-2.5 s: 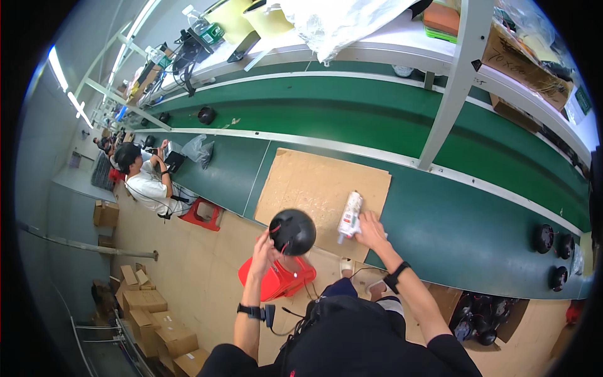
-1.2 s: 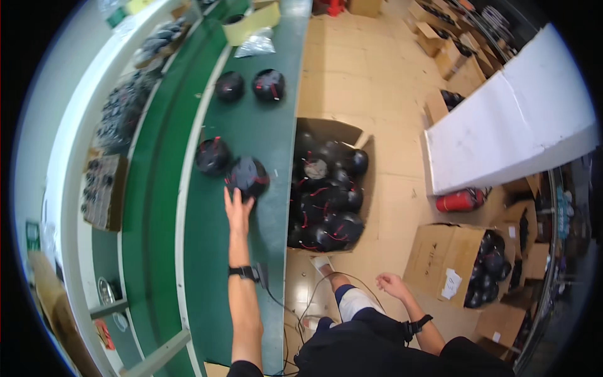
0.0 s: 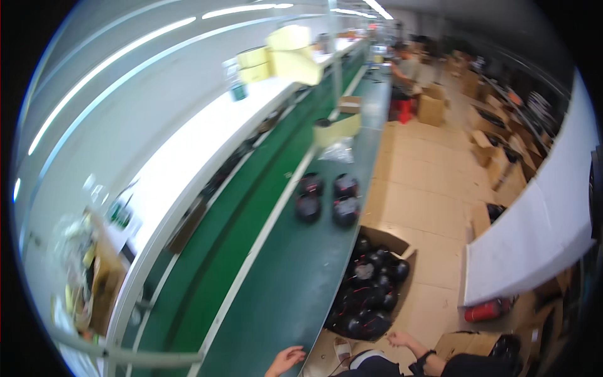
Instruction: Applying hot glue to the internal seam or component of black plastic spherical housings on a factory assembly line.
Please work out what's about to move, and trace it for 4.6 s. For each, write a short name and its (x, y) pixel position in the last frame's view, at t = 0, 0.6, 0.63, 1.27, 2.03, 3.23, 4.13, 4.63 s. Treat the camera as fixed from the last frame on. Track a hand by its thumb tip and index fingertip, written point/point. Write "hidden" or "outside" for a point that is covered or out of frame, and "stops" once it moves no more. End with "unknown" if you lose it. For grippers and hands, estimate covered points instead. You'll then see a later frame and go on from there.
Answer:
right hand: (387, 340)/(386, 341) (337, 356)/(341, 356) (337, 360)/(341, 360) outside outside outside outside outside

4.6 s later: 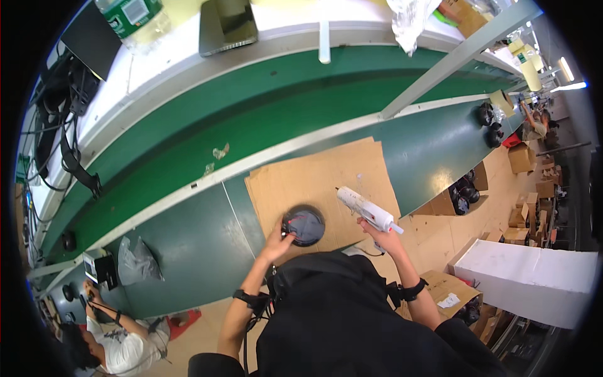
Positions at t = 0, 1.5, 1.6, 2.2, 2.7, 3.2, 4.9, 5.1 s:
white hot glue gun: (367, 211) (340, 232) (339, 232) (338, 232) (340, 234) (338, 233) (345, 247) (344, 245)
left hand: (293, 234)/(283, 218) (311, 207)/(313, 203) (310, 207)/(313, 204) (311, 206)/(313, 203) (308, 207)/(309, 203) (296, 238)/(300, 229) (312, 269)/(312, 260) (312, 270)/(313, 260)
right hand: (360, 225)/(360, 217) (359, 250)/(357, 239) (358, 250)/(356, 239) (357, 249)/(355, 239) (359, 251)/(357, 241) (358, 250)/(356, 239) (365, 260)/(362, 252) (365, 259)/(363, 250)

